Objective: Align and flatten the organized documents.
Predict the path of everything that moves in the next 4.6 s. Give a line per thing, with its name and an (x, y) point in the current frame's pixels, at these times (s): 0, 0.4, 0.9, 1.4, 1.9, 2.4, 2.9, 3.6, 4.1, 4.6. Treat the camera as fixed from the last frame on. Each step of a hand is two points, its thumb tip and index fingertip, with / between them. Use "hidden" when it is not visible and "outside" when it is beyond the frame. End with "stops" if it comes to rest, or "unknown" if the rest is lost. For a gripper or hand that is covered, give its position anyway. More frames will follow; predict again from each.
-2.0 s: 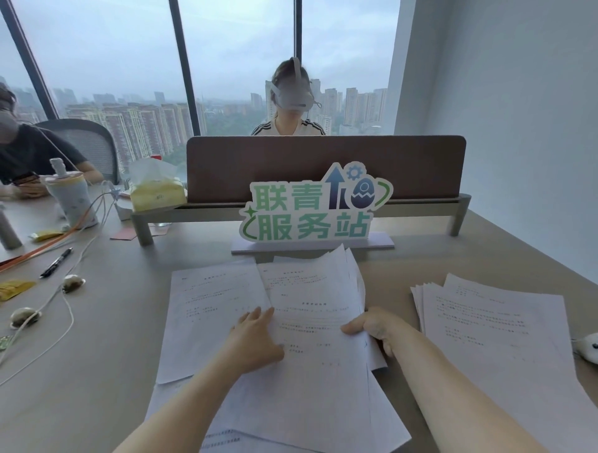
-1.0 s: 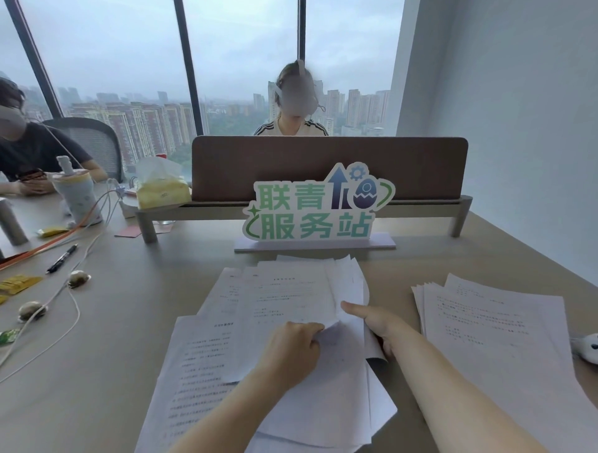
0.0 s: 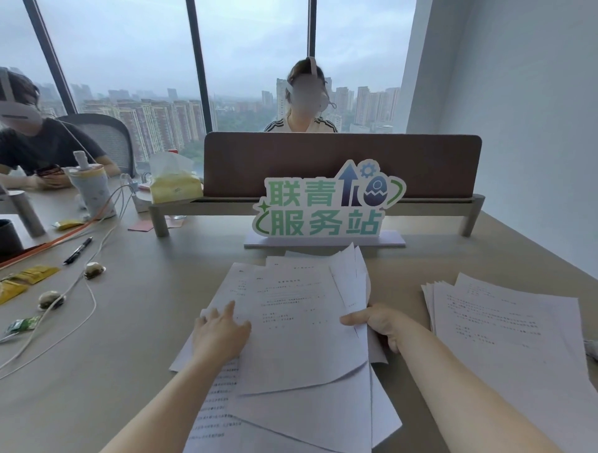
stack of white printed documents: (294, 346) (292, 343) (274, 341) (284, 294) (291, 190) (309, 255) (309, 263) (431, 297) (500, 345) (505, 368)
left hand: (243, 320)/(229, 298) (236, 318)/(220, 298) (227, 320)/(223, 296) (243, 287)/(244, 284) (244, 215)/(242, 209) (271, 267)/(267, 269) (282, 282)/(278, 277) (387, 298)/(391, 286) (449, 333)/(455, 325) (456, 353)/(456, 346)
right hand: (337, 325)/(343, 318) (337, 334)/(340, 326) (308, 338)/(306, 333) (319, 289)/(315, 271) (339, 203)/(359, 221) (345, 250)/(347, 244) (340, 274)/(336, 263) (479, 292)/(477, 294) (556, 342)/(550, 337) (570, 375)/(558, 365)

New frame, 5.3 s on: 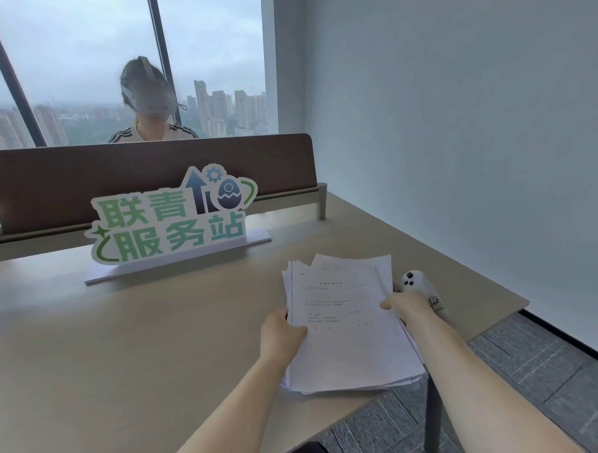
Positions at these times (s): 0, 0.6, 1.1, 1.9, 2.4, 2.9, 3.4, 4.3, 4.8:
stack of white printed documents: (346, 325) (341, 325) (338, 323) (322, 295) (266, 284) (189, 272) (182, 279) (176, 272) (176, 271)
left hand: (303, 329)/(301, 322) (300, 331)/(300, 322) (298, 329)/(297, 318) (284, 305)/(267, 302) (230, 281)/(225, 276) (149, 273)/(139, 266) (140, 275)/(125, 263) (131, 283)/(130, 275) (144, 304)/(142, 303)
right hand: (383, 308)/(395, 304) (371, 306)/(387, 303) (379, 305)/(380, 299) (351, 286)/(346, 264) (304, 275)/(304, 250) (226, 261)/(232, 232) (215, 225)/(216, 216) (211, 264)/(201, 259) (212, 271)/(206, 258)

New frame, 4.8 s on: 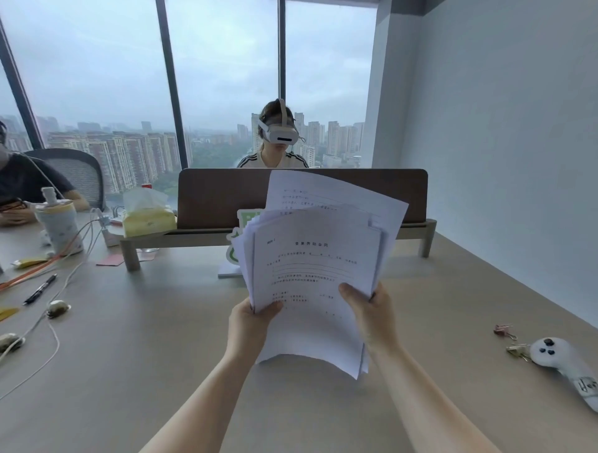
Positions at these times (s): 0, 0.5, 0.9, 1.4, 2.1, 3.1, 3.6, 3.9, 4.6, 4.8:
stack of white printed documents: (311, 282) (313, 267) (296, 305) (293, 329) (289, 321) (283, 310) (285, 292) (294, 278) (291, 305) (289, 306)
left hand: (279, 305)/(279, 303) (258, 250)/(249, 255) (269, 264)/(257, 271) (280, 290)/(274, 285) (244, 283)/(220, 234) (232, 320)/(226, 307) (224, 308)/(227, 294) (236, 318)/(233, 317) (240, 295)/(230, 285) (236, 282)/(208, 256)
right hand: (343, 289)/(340, 276) (382, 260)/(391, 248) (370, 296)/(378, 279) (369, 322)/(368, 312) (343, 316)/(343, 309) (344, 320)/(341, 315) (354, 290)/(350, 286) (360, 284)/(354, 273) (350, 273)/(370, 233) (346, 264)/(346, 246)

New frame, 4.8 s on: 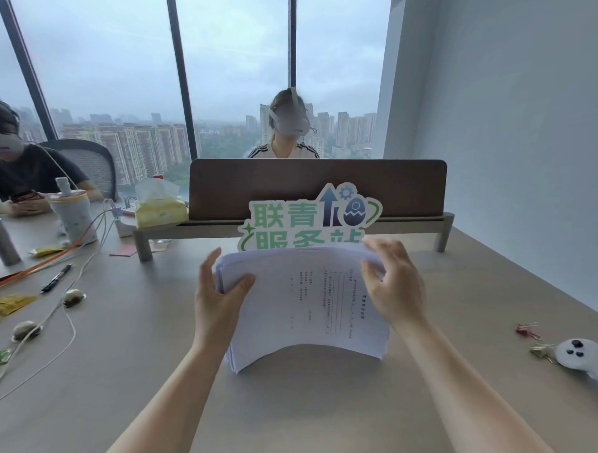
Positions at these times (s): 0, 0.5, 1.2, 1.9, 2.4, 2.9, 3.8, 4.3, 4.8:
stack of white printed documents: (305, 301) (306, 301) (308, 306) (293, 306) (291, 312) (291, 311) (288, 309) (286, 309) (284, 305)
left hand: (250, 276)/(222, 248) (238, 266)/(241, 259) (253, 279)/(228, 252) (222, 260)/(218, 259) (214, 254)/(221, 259) (242, 288)/(232, 275) (229, 302)/(228, 296) (230, 304)/(228, 299) (236, 306)/(232, 303)
right hand: (364, 259)/(365, 240) (376, 248)/(370, 243) (380, 274)/(389, 253) (365, 280)/(380, 243) (362, 275)/(358, 258) (351, 288)/(344, 281) (368, 314)/(354, 322) (364, 312)/(346, 324) (346, 301)/(338, 305)

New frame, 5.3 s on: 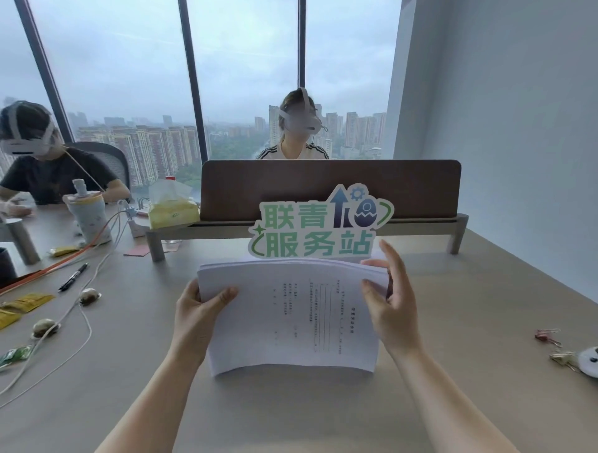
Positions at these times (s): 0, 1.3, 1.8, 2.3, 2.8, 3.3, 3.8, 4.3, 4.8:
stack of white printed documents: (293, 316) (289, 320) (290, 321) (290, 323) (277, 300) (314, 274) (330, 285) (312, 273) (309, 295)
left hand: (241, 289)/(224, 275) (239, 328)/(237, 314) (239, 333)/(238, 317) (242, 345)/(242, 330) (239, 319)/(236, 313) (288, 314)/(281, 304) (250, 298)/(254, 291) (281, 289)/(279, 287) (269, 260)/(235, 222)
right hand: (362, 281)/(376, 246) (342, 312)/(339, 308) (346, 314)/(343, 305) (339, 320)/(338, 309) (365, 320)/(364, 321) (351, 285)/(345, 281) (360, 286)/(359, 276) (341, 272)/(337, 268) (363, 243)/(368, 199)

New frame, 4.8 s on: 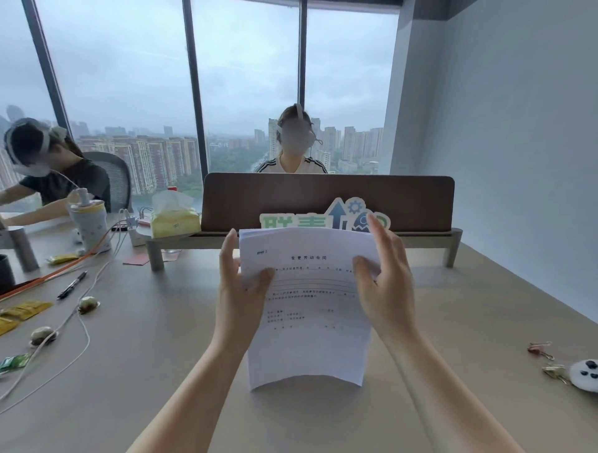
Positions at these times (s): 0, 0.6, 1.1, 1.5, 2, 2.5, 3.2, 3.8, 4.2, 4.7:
stack of white printed documents: (308, 305) (309, 305) (311, 305) (311, 306) (309, 281) (311, 300) (311, 305) (312, 306) (312, 307) (311, 299)
left hand: (270, 271)/(238, 233) (266, 252)/(268, 230) (276, 248)/(279, 233) (277, 259)/(247, 211) (283, 268)/(286, 267) (287, 304)/(283, 307) (270, 247)/(278, 235) (280, 256)/(254, 209) (287, 280)/(288, 276) (288, 294)/(287, 293)
right hand: (360, 255)/(366, 214) (363, 251)/(350, 229) (357, 246)/(345, 230) (351, 254)/(377, 217) (338, 275)/(348, 295) (338, 304)/(332, 304) (363, 251)/(350, 231) (360, 254)/(374, 222) (340, 284)/(336, 289) (340, 293)/(340, 307)

